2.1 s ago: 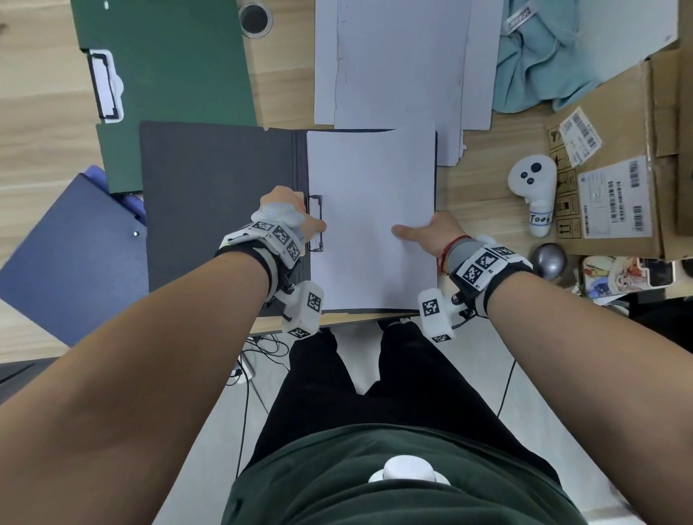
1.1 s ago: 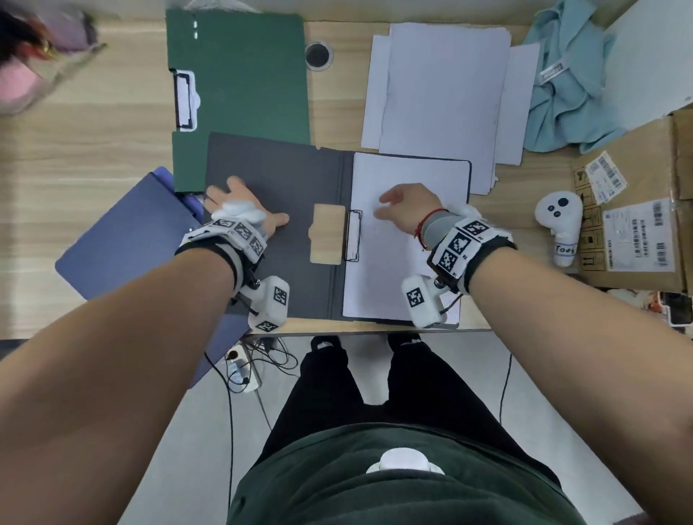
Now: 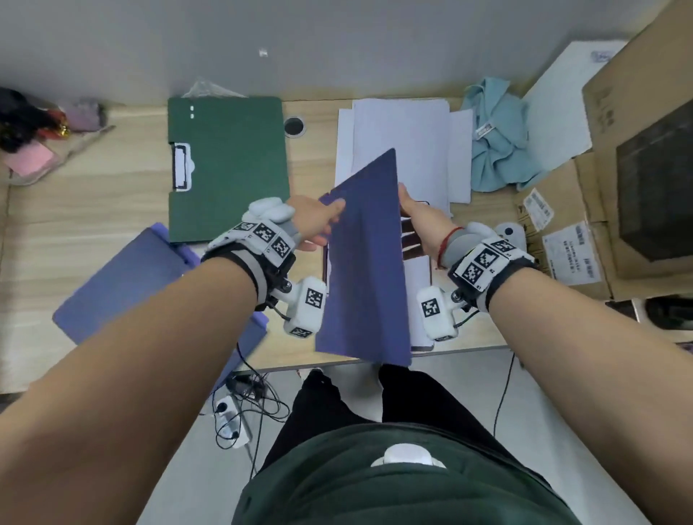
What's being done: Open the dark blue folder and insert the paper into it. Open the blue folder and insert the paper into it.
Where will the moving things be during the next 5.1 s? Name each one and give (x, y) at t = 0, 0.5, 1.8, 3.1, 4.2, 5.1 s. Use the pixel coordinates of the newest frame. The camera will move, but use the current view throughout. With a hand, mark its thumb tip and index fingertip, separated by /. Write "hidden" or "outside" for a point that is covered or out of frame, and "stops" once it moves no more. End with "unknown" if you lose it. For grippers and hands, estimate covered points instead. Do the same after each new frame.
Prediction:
dark blue folder with grey lining: (368, 265) (384, 271) (211, 160) (217, 153) stops
blue clip folder: (130, 287) (130, 287) (130, 287) (130, 287) (98, 305) (286, 133)
left hand: (342, 195)/(338, 222) (351, 272)/(325, 278) (187, 206)/(155, 208) (176, 196)/(170, 194) (132, 239)/(82, 242) (338, 66)/(252, 65)
right hand: (394, 182)/(377, 221) (422, 226)/(426, 244) (270, 172)/(264, 170) (268, 172)/(289, 161) (174, 278)/(180, 275) (330, 131)/(342, 132)

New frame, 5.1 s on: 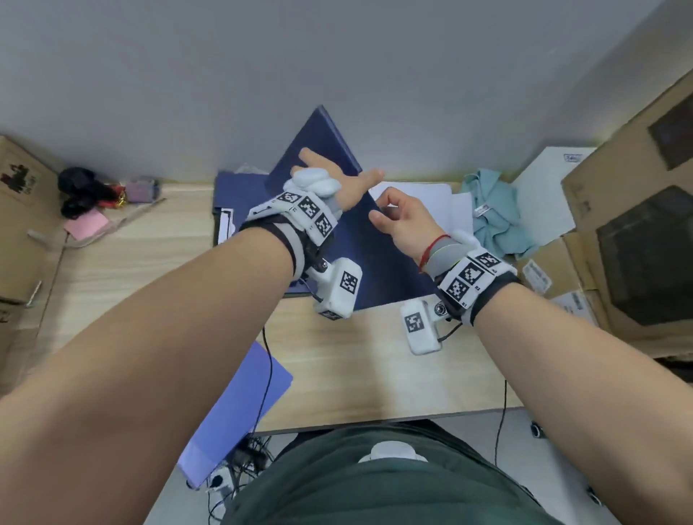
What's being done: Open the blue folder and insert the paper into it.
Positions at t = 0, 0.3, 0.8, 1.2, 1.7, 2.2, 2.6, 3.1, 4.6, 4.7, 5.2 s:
blue clip folder: (352, 222) (363, 225) (365, 269) (366, 299) (373, 305) (371, 306) (380, 317) (381, 321) (337, 348) stops
stack of white paper: (424, 202) (424, 202) (424, 202) (424, 202) (424, 202) (424, 202) (424, 202) (424, 202) (424, 202) (424, 202) (401, 220)
left hand: (381, 170)/(310, 165) (340, 195)/(331, 197) (326, 238)/(325, 237) (328, 292)/(318, 282) (328, 300)/(322, 289) (324, 302)/(321, 299) (338, 318)/(336, 312) (375, 255)/(341, 256) (329, 250)/(330, 236) (349, 255)/(349, 241) (374, 262)/(363, 251)
right hand: (371, 215)/(383, 217) (363, 230)/(358, 226) (404, 250)/(405, 252) (411, 271)/(413, 272) (418, 278)/(421, 279) (417, 278)/(420, 278) (423, 295)/(422, 292) (428, 231)/(419, 271) (417, 248)/(422, 250) (430, 244)/(448, 239) (428, 241)/(438, 245)

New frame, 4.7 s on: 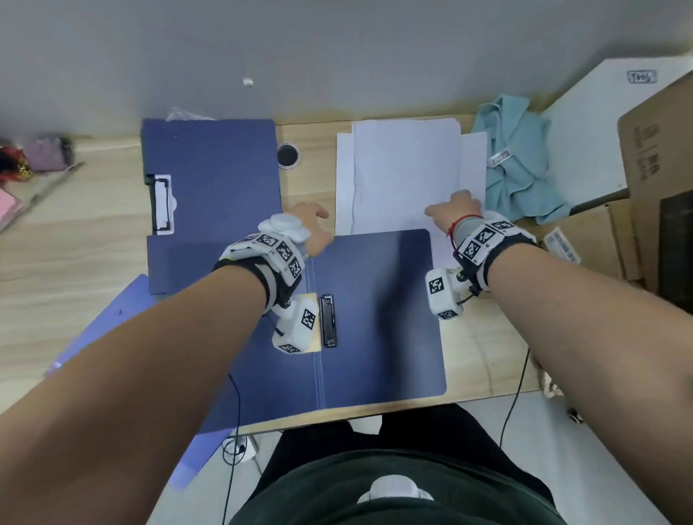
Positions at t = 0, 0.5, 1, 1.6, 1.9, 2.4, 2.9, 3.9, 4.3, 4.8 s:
stack of white paper: (406, 176) (398, 172) (394, 157) (364, 140) (372, 195) (394, 229) (396, 230) (400, 215) (365, 280) (359, 299)
left hand: (325, 237)/(325, 214) (358, 239)/(346, 221) (356, 241)/(339, 216) (315, 187)/(303, 166) (323, 218)/(309, 196) (343, 237)/(329, 204) (346, 231)/(330, 208) (364, 236)/(331, 233) (332, 281)/(319, 281) (336, 300)/(322, 294)
right hand: (429, 212)/(453, 202) (427, 205)/(440, 206) (418, 191)/(423, 185) (399, 186)/(400, 161) (403, 221)/(405, 200) (413, 238)/(422, 217) (417, 234)/(423, 217) (422, 240)/(424, 241) (392, 285)/(397, 285) (387, 284)/(396, 286)

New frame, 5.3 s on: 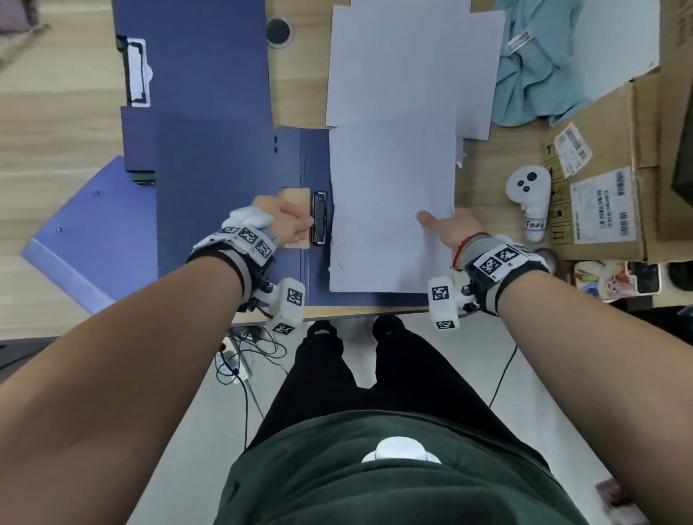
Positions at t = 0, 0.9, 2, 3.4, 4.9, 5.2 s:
blue clip folder: (303, 214) (304, 212) (300, 215) (303, 216) (270, 222) (301, 245)
stack of white paper: (392, 206) (386, 206) (374, 209) (377, 210) (349, 230) (349, 230)
left hand: (310, 223)/(305, 225) (326, 218)/(315, 217) (329, 218)/(316, 212) (332, 222)/(314, 222) (197, 142)/(172, 181) (276, 64)/(273, 142)
right hand: (421, 208)/(448, 211) (413, 215)/(428, 223) (401, 217)/(424, 220) (402, 224)/(426, 234) (289, 202)/(300, 206) (291, 108)/(294, 156)

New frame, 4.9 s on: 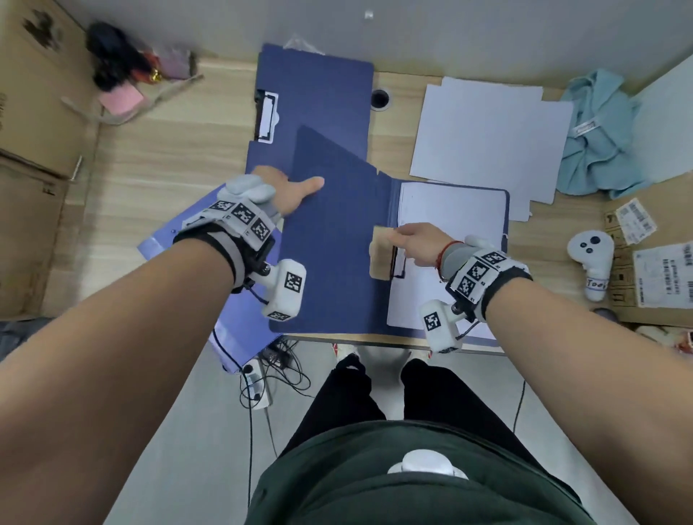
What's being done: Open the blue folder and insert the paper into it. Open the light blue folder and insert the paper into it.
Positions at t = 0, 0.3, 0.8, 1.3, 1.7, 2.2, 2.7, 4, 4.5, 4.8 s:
blue clip folder: (374, 247) (415, 268) (475, 260) (474, 265) (457, 227) (333, 125) (298, 111) stops
light blue folder: (233, 303) (233, 303) (233, 303) (233, 303) (233, 303) (233, 303) (233, 303) (192, 211) (174, 253) (148, 277)
left hand: (330, 176)/(294, 204) (423, 128)/(396, 183) (435, 223)/(397, 242) (434, 256)/(397, 265) (430, 212)/(394, 219) (301, 121)/(279, 147) (272, 165)/(245, 166) (216, 173)/(206, 193) (208, 259)/(166, 269) (158, 237)/(150, 291)
right hand: (384, 234)/(387, 239) (425, 160)/(405, 196) (494, 233)/(495, 234) (491, 251)/(501, 250) (481, 228)/(488, 233) (395, 142)/(390, 138) (357, 127)/(354, 131) (309, 157)/(314, 159) (259, 243)/(272, 244) (257, 251)/(264, 252)

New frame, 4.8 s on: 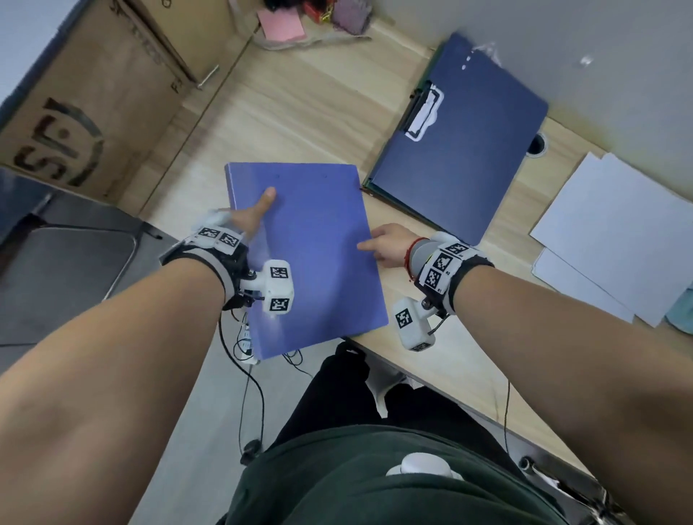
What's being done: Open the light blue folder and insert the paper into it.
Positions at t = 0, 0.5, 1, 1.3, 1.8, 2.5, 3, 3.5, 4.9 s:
light blue folder: (309, 258) (408, 219) (557, 306) (567, 328) (608, 331) (505, 287) (498, 291) (480, 289) (483, 299)
left hand: (277, 189)/(241, 235) (376, 117)/(345, 137) (535, 243)/(506, 223) (558, 285)/(512, 254) (635, 274)/(536, 247) (448, 180)/(446, 126) (437, 206)/(456, 175) (459, 266)/(493, 247) (573, 230)/(526, 198)
right hand: (359, 243)/(361, 246) (453, 180)/(454, 177) (609, 294)/(613, 294) (609, 318)/(612, 316) outside/(643, 287) (530, 270)/(521, 281) (488, 302)/(507, 301) (472, 318)/(509, 290) (618, 256)/(618, 251)

